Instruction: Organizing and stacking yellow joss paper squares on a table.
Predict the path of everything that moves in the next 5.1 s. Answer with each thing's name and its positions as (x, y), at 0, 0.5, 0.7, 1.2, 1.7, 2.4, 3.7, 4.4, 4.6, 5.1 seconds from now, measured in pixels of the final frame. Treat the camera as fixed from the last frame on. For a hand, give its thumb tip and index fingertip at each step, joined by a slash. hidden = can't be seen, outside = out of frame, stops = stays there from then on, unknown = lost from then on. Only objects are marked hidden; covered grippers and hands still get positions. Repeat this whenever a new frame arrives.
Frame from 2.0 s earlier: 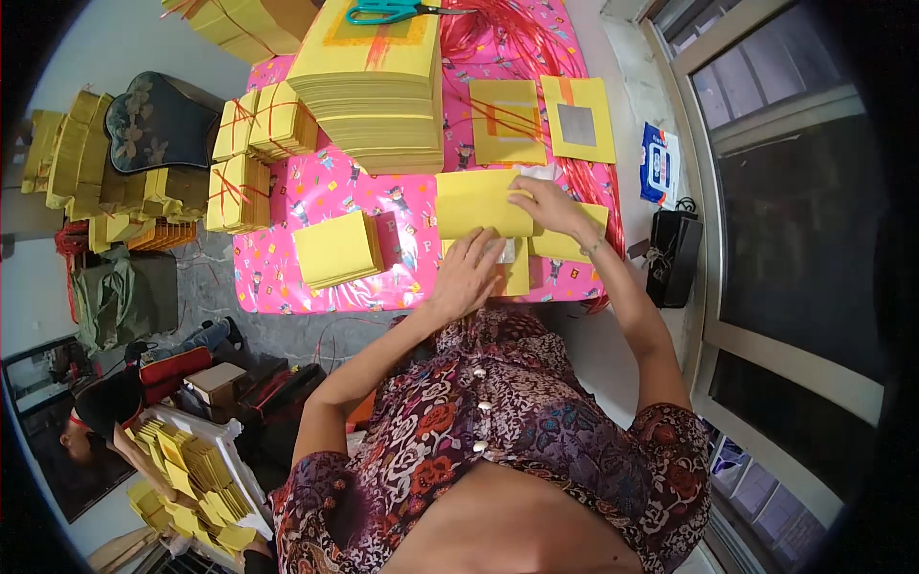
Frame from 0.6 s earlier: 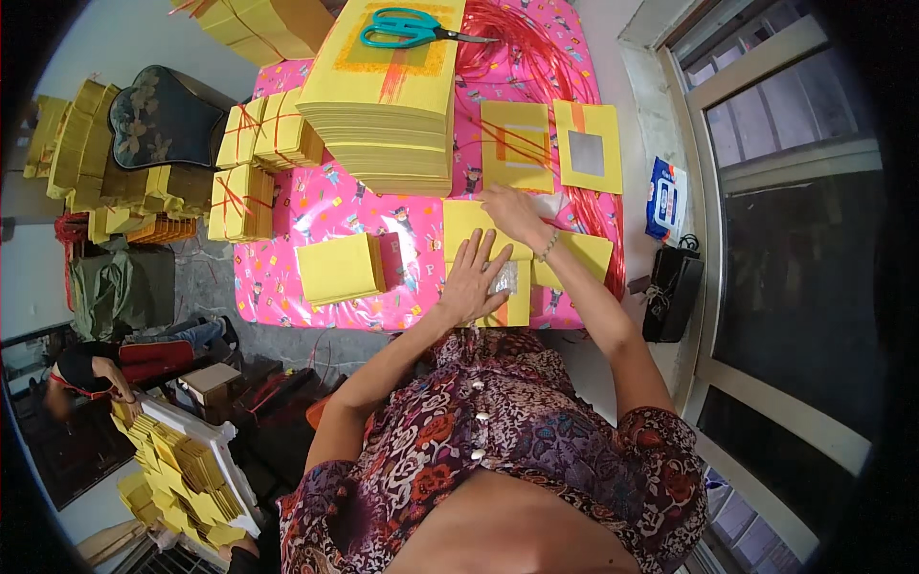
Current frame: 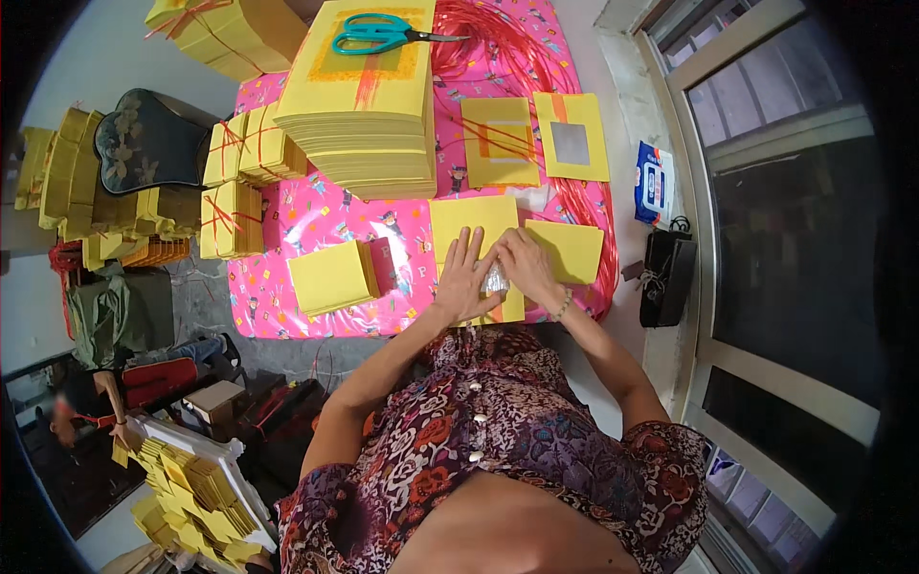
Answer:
yellow joss paper sheet with silver foil: (475, 227) (475, 228) (473, 229) (476, 228) (476, 228) (487, 217) (555, 252) (565, 253) stops
yellow joss paper sheet with silver foil: (501, 294) (501, 294) (501, 294) (501, 294) (501, 294) (501, 294) (501, 294) (487, 280) (482, 279) (479, 275)
left hand: (502, 294)/(496, 244) (502, 294)/(497, 241) (502, 295)/(497, 242) (491, 299)/(485, 246) (486, 295)/(483, 246) (471, 241)/(485, 210) (477, 305)/(491, 278) (475, 321)/(475, 298) (479, 313)/(477, 309) (476, 307)/(475, 305)
right hand: (500, 247)/(507, 244) (508, 249)/(508, 244) (507, 251)/(508, 246) (506, 255)/(510, 250) (500, 258)/(504, 244) (523, 219)/(524, 214) (576, 267)/(590, 264) (507, 321)/(510, 300) (509, 318)/(514, 306) (508, 307)/(513, 304)

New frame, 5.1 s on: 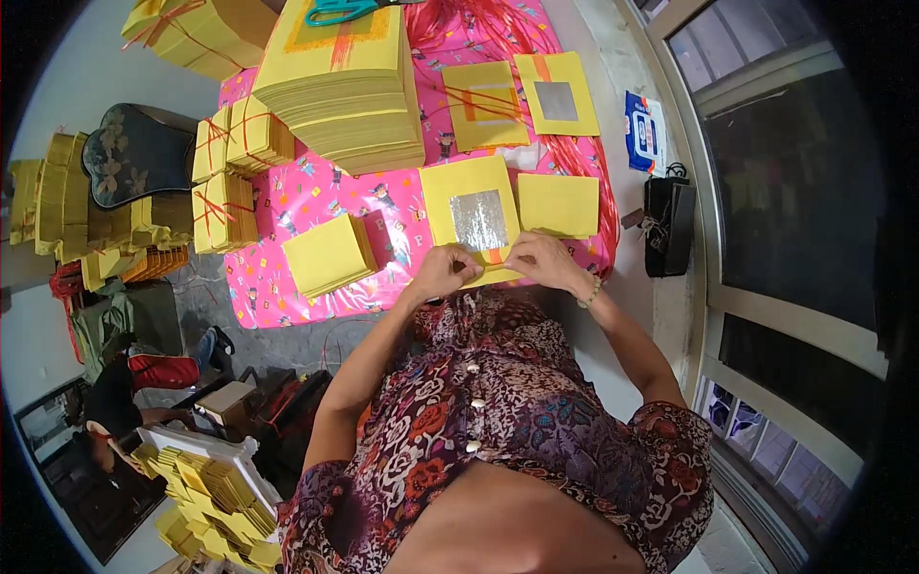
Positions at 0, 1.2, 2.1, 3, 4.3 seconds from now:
yellow joss paper sheet with silver foil: (472, 220) (465, 186) stops
left hand: (478, 271)/(476, 269) (496, 247)/(489, 195) (499, 249)/(488, 199) (499, 254)/(485, 198) (456, 207)/(461, 173)
right hand: (509, 267)/(515, 264) (485, 156)/(494, 156) (464, 173)/(462, 167) (498, 213)/(503, 209) (488, 195)/(495, 172)

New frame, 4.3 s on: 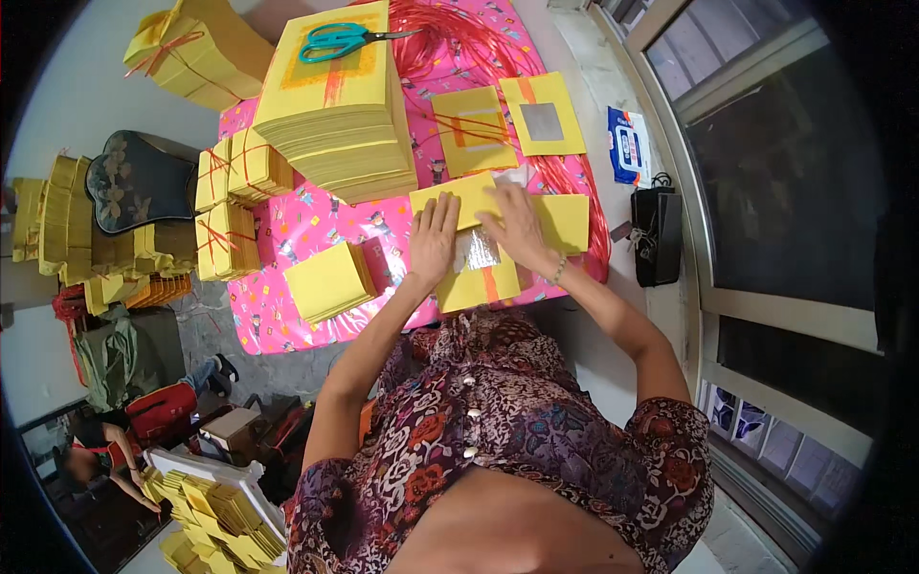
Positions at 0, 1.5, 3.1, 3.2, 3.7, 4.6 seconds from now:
yellow joss paper sheet with silver foil: (458, 204) (545, 226) (552, 220) stops
yellow joss paper sheet with silver foil: (477, 264) (477, 264) (463, 240) (461, 239) (459, 227) (449, 200)
left hand: (450, 231)/(454, 198) (468, 282)/(480, 253) (474, 293)/(468, 293) (473, 292)/(468, 292) (472, 286)/(473, 268) (488, 271)/(479, 222)
right hand: (479, 218)/(485, 195) (576, 233)/(588, 222) unknown

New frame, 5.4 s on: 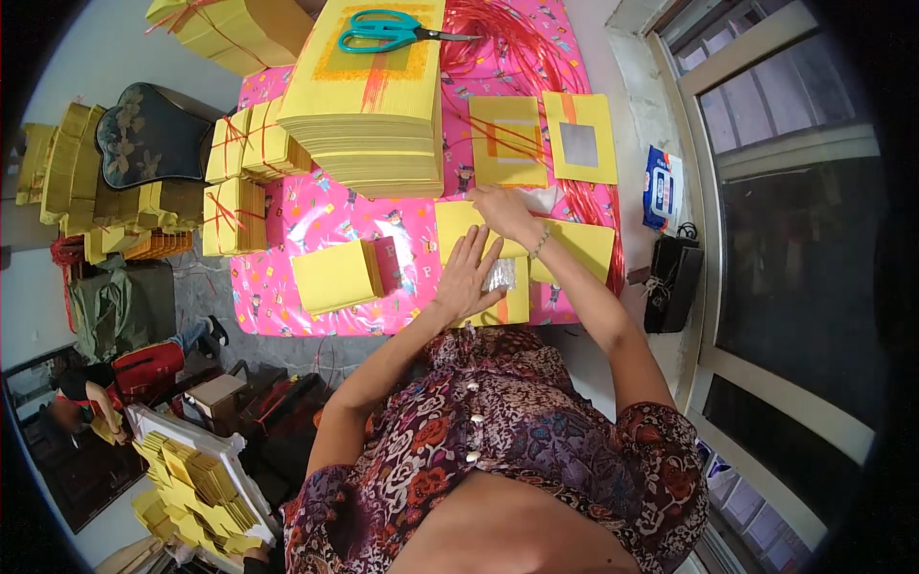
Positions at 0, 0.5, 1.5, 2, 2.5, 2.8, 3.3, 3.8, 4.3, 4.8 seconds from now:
yellow joss paper sheet with silver foil: (481, 230) (480, 228) (484, 229) (484, 230) (482, 224) (480, 218) (533, 226) (567, 244) (565, 252) (564, 252)
left hand: (503, 289)/(498, 239) (505, 292)/(496, 240) (494, 292)/(491, 238) (491, 291)/(489, 237) (485, 265)/(486, 221) (469, 240)/(479, 210) (511, 267)/(538, 237) (499, 303)/(521, 273) (541, 302)/(545, 265) (541, 301)/(551, 266)
right hand: (482, 206)/(474, 198) (503, 244)/(508, 238) (504, 257)/(510, 250) (502, 257)/(508, 251) (503, 257)/(500, 241) (498, 245)/(506, 225) (567, 240)/(565, 222) (594, 257)/(596, 245) (589, 264)/(599, 251) (572, 270)/(583, 251)

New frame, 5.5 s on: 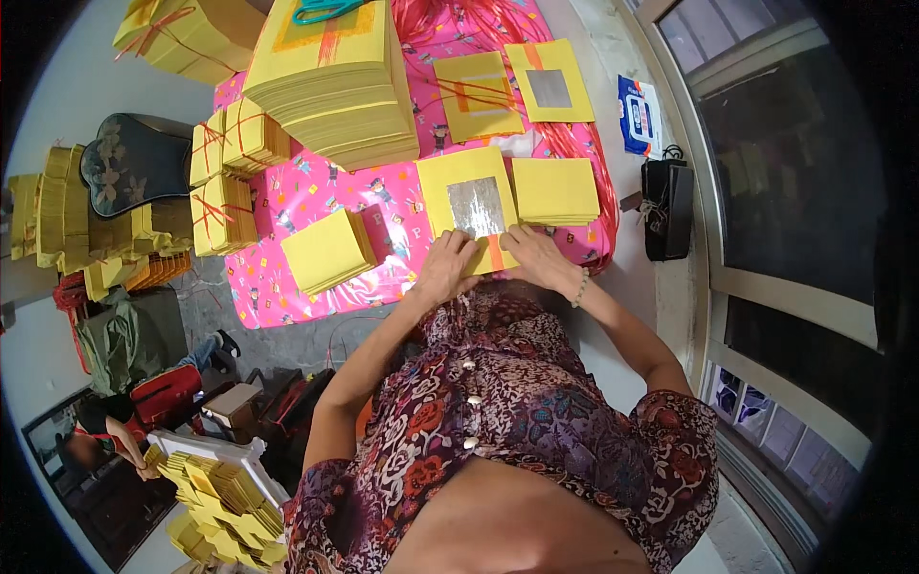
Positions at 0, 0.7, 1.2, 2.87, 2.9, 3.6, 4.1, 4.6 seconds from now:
yellow joss paper sheet with silver foil: (470, 208) (467, 212) (465, 210) (453, 169) (453, 169) (445, 163) (451, 162) (453, 162)
left hand: (475, 280)/(478, 242) (478, 264)/(474, 264) (477, 258)/(471, 260) unknown
right hand: (507, 271)/(505, 245) (512, 265)/(514, 254) (511, 254)/(514, 247) (459, 160)/(458, 157) (460, 160)/(459, 157) (488, 187)/(491, 179) (491, 206)/(496, 201) (489, 210)/(493, 205)

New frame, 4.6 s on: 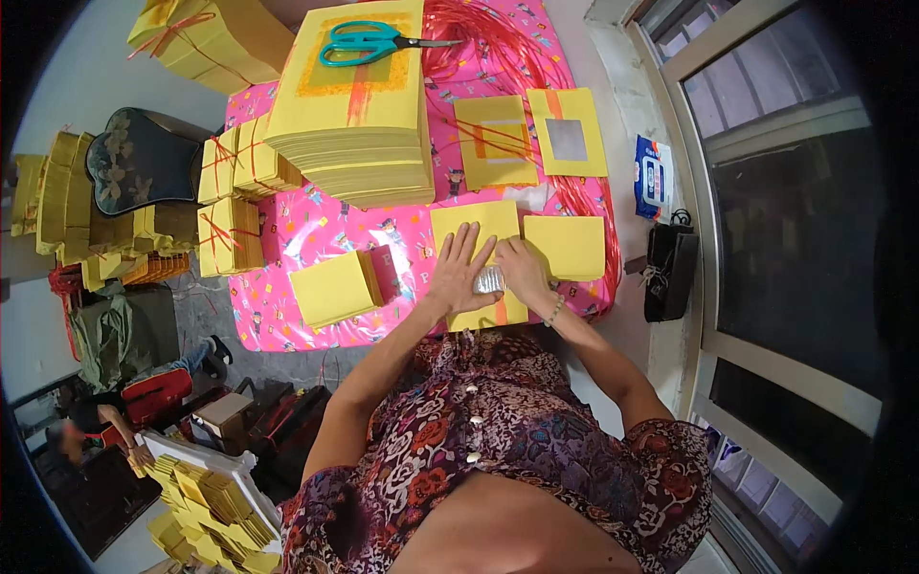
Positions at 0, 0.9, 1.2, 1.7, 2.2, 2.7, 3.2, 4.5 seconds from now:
yellow joss paper sheet with silver foil: (477, 234) (475, 224) (474, 222) (510, 224) (562, 237) (561, 247) (557, 246) (565, 242)
left hand: (498, 294)/(493, 236) (484, 258)/(478, 221) (485, 262)/(476, 220) (482, 245)/(447, 216) (540, 247)/(518, 196) (541, 261)/(534, 205) (544, 287)/(554, 265) (481, 325)/(485, 298)
right hand: (498, 260)/(502, 255) (496, 248)/(493, 253) (492, 247)/(491, 236) (532, 258)/(531, 247) (587, 255)/(590, 257) (580, 262)/(586, 266) (587, 267)/(600, 260) (513, 318)/(515, 298)

